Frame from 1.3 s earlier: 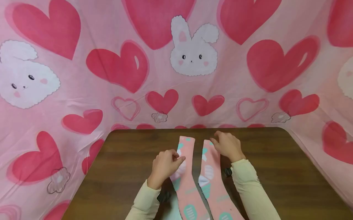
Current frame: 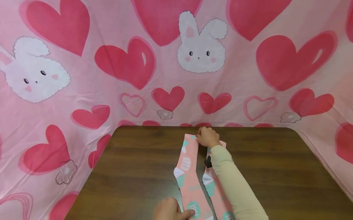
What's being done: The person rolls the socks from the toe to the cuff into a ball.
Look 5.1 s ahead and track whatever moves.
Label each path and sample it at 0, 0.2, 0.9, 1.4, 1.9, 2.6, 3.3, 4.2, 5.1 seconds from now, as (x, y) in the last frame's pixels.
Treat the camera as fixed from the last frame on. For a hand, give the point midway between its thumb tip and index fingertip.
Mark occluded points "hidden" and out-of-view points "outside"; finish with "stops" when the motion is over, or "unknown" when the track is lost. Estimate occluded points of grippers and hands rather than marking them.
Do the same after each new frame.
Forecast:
pink patterned sock: (189, 178) (189, 178) (188, 178) (188, 177) (188, 175) (196, 175) (218, 178) (220, 181) (219, 181)
left hand: (186, 219) outside (187, 216) (188, 214) (190, 212) (197, 211) (221, 213) (227, 219) outside
right hand: (198, 136) (196, 137) (195, 137) (196, 141) (195, 133) (202, 131) (222, 132) (224, 138) (223, 141)

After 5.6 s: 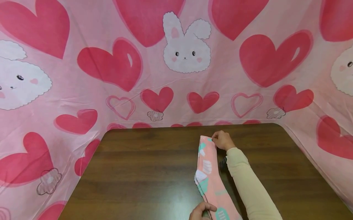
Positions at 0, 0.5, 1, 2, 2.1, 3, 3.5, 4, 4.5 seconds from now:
right hand: (213, 141) (218, 136) (230, 154) outside outside outside outside (230, 216) (227, 208)

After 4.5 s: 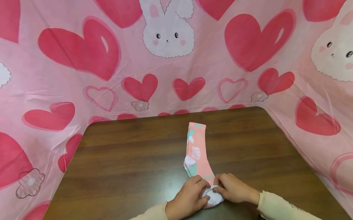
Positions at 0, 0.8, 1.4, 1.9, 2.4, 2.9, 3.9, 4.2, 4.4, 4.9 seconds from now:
pink patterned sock: (200, 166) (200, 166) (200, 167) (200, 165) (199, 162) (199, 161) (198, 159) stops
pink patterned sock: (198, 168) (198, 168) (198, 168) (198, 167) (197, 164) (197, 163) (197, 160) stops
left hand: (211, 197) (211, 210) (210, 212) (209, 203) (206, 197) (204, 189) (202, 190) (202, 195) (200, 197) (199, 190)
right hand: (215, 192) (223, 205) (222, 207) (218, 201) (211, 189) (208, 182) (209, 184) (211, 187) stops

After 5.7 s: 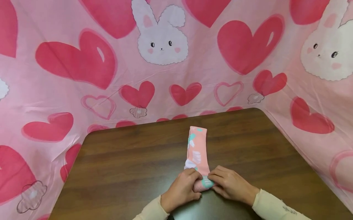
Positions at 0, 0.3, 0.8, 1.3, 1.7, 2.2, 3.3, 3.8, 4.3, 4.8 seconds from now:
pink patterned sock: (197, 164) (198, 163) (199, 162) (199, 162) (199, 161) (198, 160) (199, 163) (199, 167) stops
left hand: (200, 189) (201, 185) (199, 179) (198, 173) (198, 176) (196, 182) (197, 180) (196, 175) (196, 175) (200, 179)
right hand: (210, 184) (210, 184) (208, 176) (208, 173) (206, 175) (205, 179) (206, 180) (207, 177) (206, 175) (206, 172)

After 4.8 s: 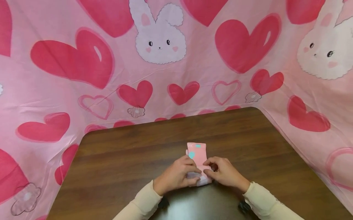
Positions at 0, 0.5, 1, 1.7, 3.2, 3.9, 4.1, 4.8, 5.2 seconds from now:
left hand: (199, 178) (195, 182) (195, 184) (193, 179) (194, 168) (196, 166) (197, 172) (197, 178) (197, 170)
right hand: (204, 171) (205, 180) (206, 180) (205, 183) (204, 170) (204, 166) (204, 171) (204, 179) (204, 171)

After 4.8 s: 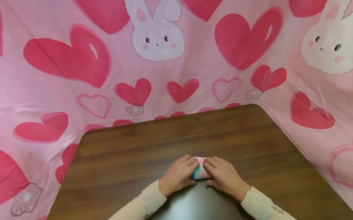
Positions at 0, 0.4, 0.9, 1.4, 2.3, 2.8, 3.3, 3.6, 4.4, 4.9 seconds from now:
pink patterned sock: (201, 168) (200, 165) (201, 163) (201, 160) (202, 163) (203, 163) (201, 156) (201, 155) (205, 155) (206, 154)
pink patterned sock: (201, 168) (200, 165) (201, 163) (201, 158) (202, 162) (203, 161) (201, 155) (201, 154) (205, 155) (206, 154)
left hand: (197, 178) (197, 170) (198, 166) (198, 158) (198, 162) (197, 158) (197, 153) (198, 155) (199, 157) (200, 154)
right hand: (204, 179) (204, 171) (204, 166) (206, 157) (207, 156) (206, 152) (213, 143) (211, 145) (208, 153) (208, 152)

